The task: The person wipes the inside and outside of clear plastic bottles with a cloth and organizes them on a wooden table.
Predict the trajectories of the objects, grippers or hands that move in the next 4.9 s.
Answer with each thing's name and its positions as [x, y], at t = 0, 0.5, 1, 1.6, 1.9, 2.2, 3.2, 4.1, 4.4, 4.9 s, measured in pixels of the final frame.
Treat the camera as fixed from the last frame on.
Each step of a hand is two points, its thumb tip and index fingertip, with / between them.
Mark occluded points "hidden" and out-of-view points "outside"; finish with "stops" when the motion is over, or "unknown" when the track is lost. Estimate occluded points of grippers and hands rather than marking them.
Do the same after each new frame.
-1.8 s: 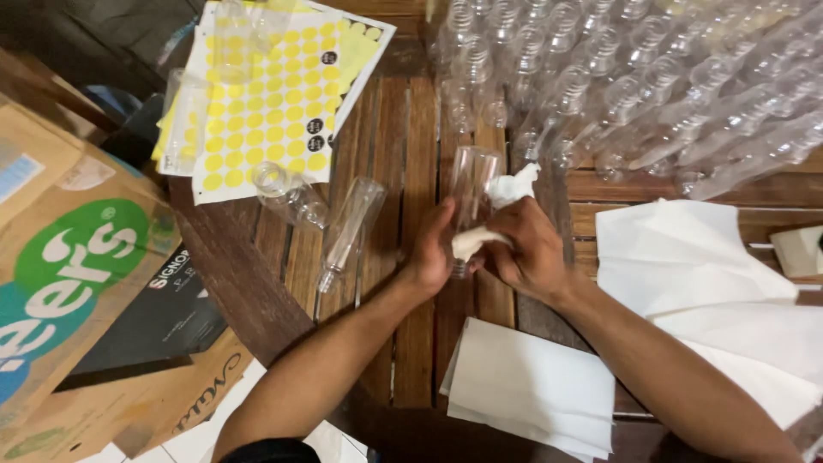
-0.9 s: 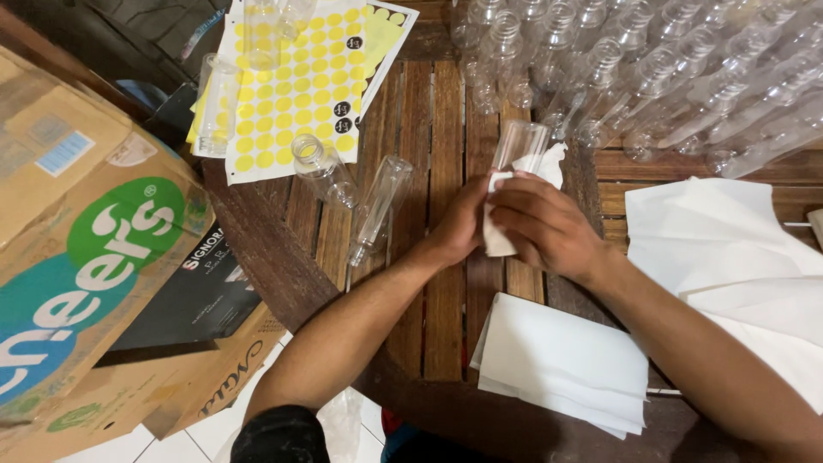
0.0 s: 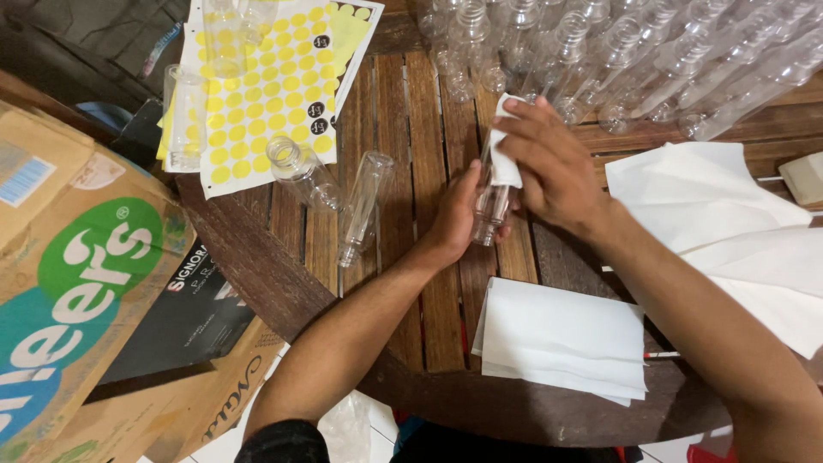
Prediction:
clear plastic bottle: [498, 180] [494, 164] [488, 157] [498, 184] [504, 183] [506, 184] [493, 171] [455, 125] [452, 138] [435, 142]
folded stained tissue: [507, 144] [487, 183] [477, 193] [521, 145] [540, 146] [539, 150] [545, 135] [457, 174] [466, 198] [480, 178]
left hand: [475, 154]/[506, 186] [470, 148]/[495, 173] [467, 148]/[489, 169] [484, 164]/[508, 192] [487, 165]/[515, 193] [494, 175]/[513, 197] [488, 177]/[495, 176] [443, 129]/[476, 139] [450, 134]/[471, 141] [451, 145]/[443, 135]
right hand: [508, 158]/[492, 151] [500, 225]/[489, 213] [479, 222]/[477, 223] [529, 147]/[526, 122] [527, 151]/[537, 133] [551, 162]/[533, 124] [557, 140]/[524, 126] [459, 203]/[448, 186] [463, 194]/[465, 202] [473, 170]/[469, 163]

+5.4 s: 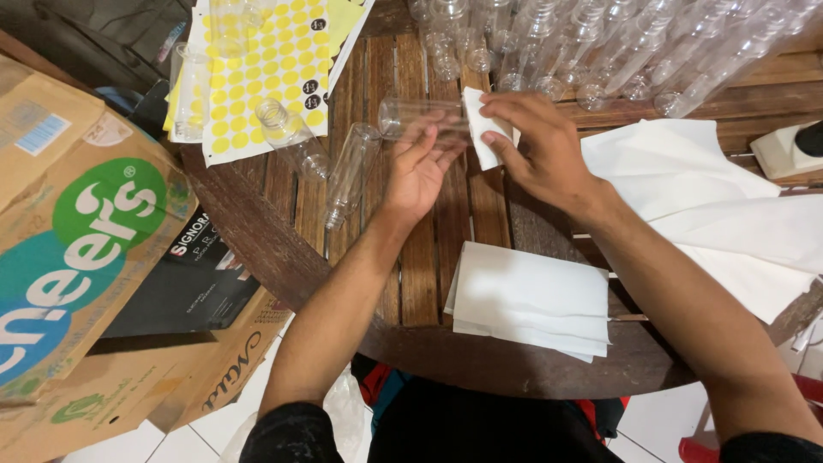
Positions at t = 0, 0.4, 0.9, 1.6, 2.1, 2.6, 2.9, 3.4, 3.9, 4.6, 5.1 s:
clear plastic bottle: [435, 122] [438, 122] [453, 154] [437, 133] [454, 133] [468, 144] [492, 176] [458, 141] [426, 124] [441, 130] [461, 146]
folded stained tissue: [484, 127] [499, 122] [507, 126] [501, 122] [511, 98] [450, 150] [506, 120] [497, 106] [490, 255] stops
crumpled white tissue: [497, 121] [497, 121] [497, 121] [497, 121] [497, 121] [497, 121] [496, 124] [495, 128] [495, 131] [448, 144] [461, 122]
left hand: [433, 124]/[438, 109] [442, 135]/[446, 106] [484, 172]/[476, 119] [465, 140]/[471, 127] [463, 149]/[483, 158] [444, 134]/[486, 133] [482, 161]/[506, 172] [444, 141]/[469, 145] [406, 122]/[441, 117] [417, 121]/[456, 124] [439, 131]/[475, 138]
right hand: [487, 130]/[481, 113] [503, 128]/[498, 105] [525, 107]/[511, 127] [517, 113]/[500, 125] [533, 98]/[516, 96] [465, 176]/[449, 158] [532, 105]/[497, 107] [493, 123]/[493, 83] [493, 124]/[489, 114] [449, 174]/[440, 159] [470, 164]/[447, 155]

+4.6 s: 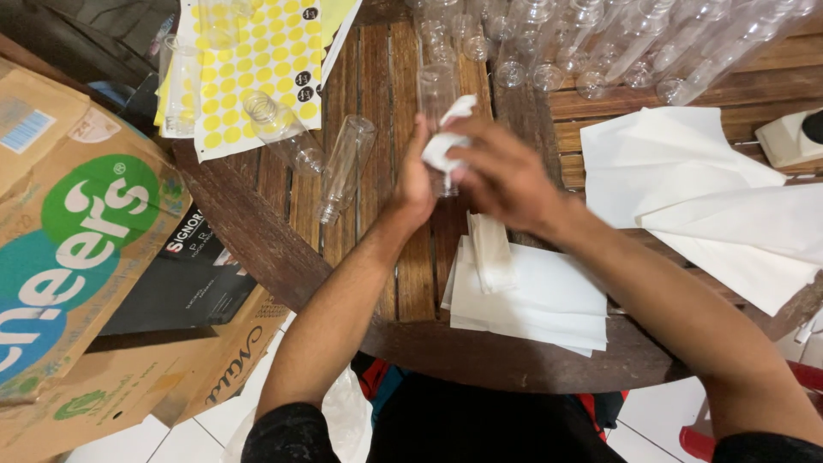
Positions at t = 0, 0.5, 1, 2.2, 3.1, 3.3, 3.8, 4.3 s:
clear plastic bottle: [440, 125] [461, 141] [466, 149] [469, 146] [475, 157] [478, 158] [436, 123] [450, 129]
crumpled white tissue: [446, 141] [460, 119] [463, 116] [485, 116] [490, 89] [502, 93] [423, 172] [445, 168]
left hand: [415, 117]/[455, 118] [437, 126]/[475, 133] [449, 128]/[472, 141] [442, 129]/[481, 141] [456, 137]/[488, 143] [459, 138]/[488, 143] [412, 113]/[454, 123] [423, 116]/[462, 121]
right hand: [448, 170]/[439, 156] [470, 159]/[446, 151] [475, 152]/[451, 151] [496, 134]/[489, 121] [515, 108]/[492, 88] [513, 108]/[501, 87] [437, 201]/[417, 194] [458, 176]/[445, 170]

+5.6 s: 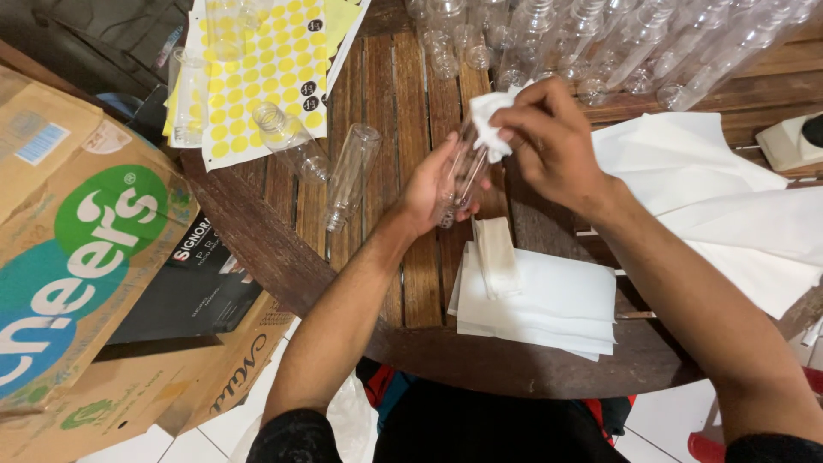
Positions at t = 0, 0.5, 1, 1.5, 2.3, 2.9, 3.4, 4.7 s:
clear plastic bottle: [464, 167] [464, 171] [464, 170] [445, 142] [420, 136] [425, 137] [428, 134] [449, 72]
crumpled white tissue: [494, 121] [490, 127] [506, 120] [441, 204] [476, 144] [490, 136] [495, 127] [733, 25]
left hand: [450, 136]/[486, 157] [454, 144]/[489, 157] [459, 149]/[490, 164] [422, 129]/[455, 126] [446, 132]/[421, 115] [440, 140]/[421, 115] [439, 142]/[420, 121] [458, 105]/[439, 72]
right hand: [497, 132]/[491, 129] [505, 135]/[489, 130] [507, 131]/[503, 120] [436, 215]/[431, 218] [478, 153]/[473, 144] [492, 160]/[497, 138] [490, 157]/[494, 134] outside

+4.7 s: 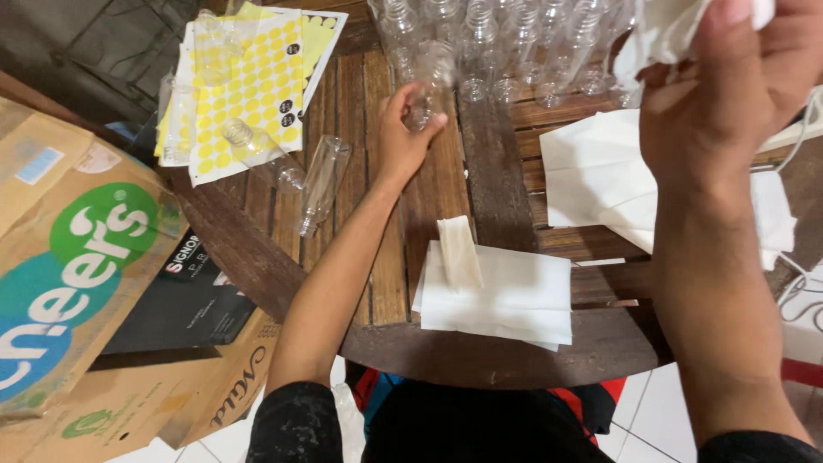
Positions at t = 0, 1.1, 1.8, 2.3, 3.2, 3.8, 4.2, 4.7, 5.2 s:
clear plastic bottle: [428, 87] [439, 60] [424, 81] stops
clear plastic bottle: [323, 184] [323, 184] [323, 184] [347, 188] [406, 156] [408, 162] [406, 143] stops
folded stained tissue: [459, 252] [459, 252] [459, 252] [459, 252] [474, 277] [465, 230] [472, 229] [491, 212] [514, 185]
crumpled white tissue: [669, 32] [689, 60] [623, 73] [474, 155] [523, 156] stops
stack of white tissues: [495, 293] [495, 293] [495, 293] [495, 293] [495, 293] [470, 272] [481, 274] [482, 274] [499, 316]
left hand: [443, 118]/[423, 88] [452, 83]/[424, 83] [415, 147]/[398, 131] [373, 192]/[362, 146] [424, 150]/[407, 119] [434, 166]/[432, 138] [453, 183]/[469, 171] [464, 220]/[475, 207] [466, 284]/[476, 269]
right hand: [715, 7]/outside [703, 60]/[721, 33] [642, 63]/[655, 37] [489, 167]/[481, 157] [487, 270]/[451, 262] [476, 220]/[463, 217] [486, 217]/[467, 215] [513, 207]/[502, 197] [542, 173]/[532, 163]

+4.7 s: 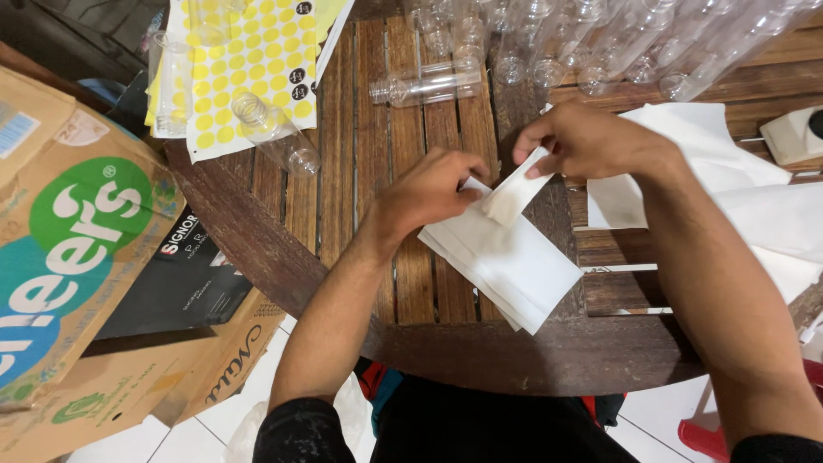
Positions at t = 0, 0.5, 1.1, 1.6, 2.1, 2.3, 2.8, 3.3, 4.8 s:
folded stained tissue: [517, 188] [551, 159] [499, 159] [475, 177] [474, 181] [475, 184] stops
stack of white tissues: [502, 255] [515, 298] stops
left hand: [481, 196]/[492, 182] [480, 263]/[489, 248] [479, 166]/[456, 169] [462, 178]/[461, 169] [457, 176]/[459, 176] [457, 176]/[460, 180] [459, 177]/[467, 176] [463, 181]/[461, 178] [468, 183]/[464, 190]
right hand: [533, 183]/[521, 172] [572, 148]/[561, 136] [518, 159]/[508, 149] [482, 172]/[481, 165] [487, 173]/[483, 171] [490, 176]/[488, 178] stops

